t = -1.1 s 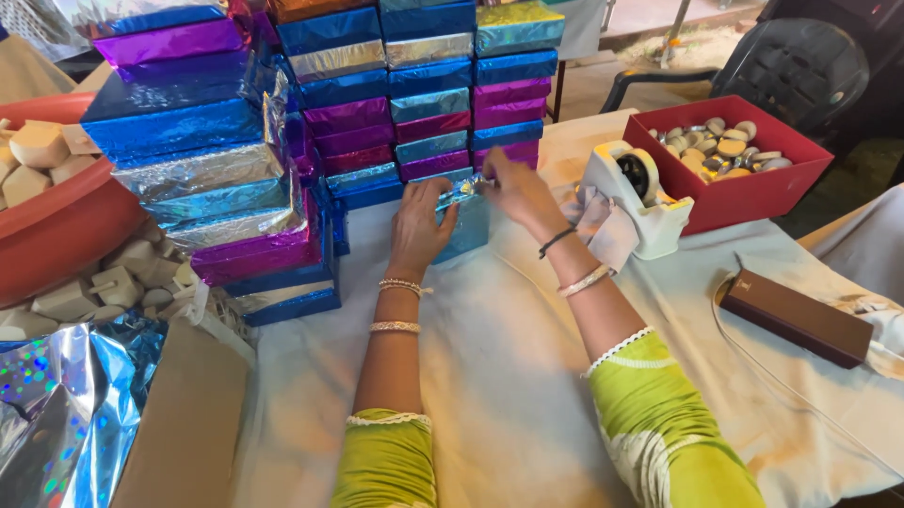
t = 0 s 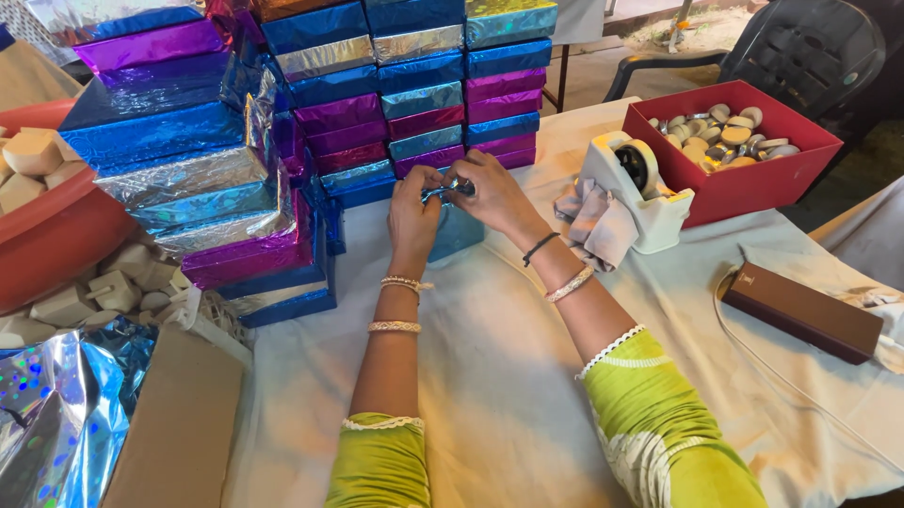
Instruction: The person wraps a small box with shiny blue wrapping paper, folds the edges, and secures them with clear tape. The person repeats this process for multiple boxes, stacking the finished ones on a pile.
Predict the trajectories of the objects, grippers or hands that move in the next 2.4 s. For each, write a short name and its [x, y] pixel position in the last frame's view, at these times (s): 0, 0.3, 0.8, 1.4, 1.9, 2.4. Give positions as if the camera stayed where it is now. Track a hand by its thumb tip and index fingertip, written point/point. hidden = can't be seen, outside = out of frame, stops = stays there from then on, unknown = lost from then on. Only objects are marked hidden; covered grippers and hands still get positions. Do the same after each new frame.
right hand: [447, 198]/[452, 181] [444, 198]/[446, 185] [444, 193]/[445, 187] [443, 207]/[444, 187] [452, 209]/[443, 199] [447, 204]/[443, 189]

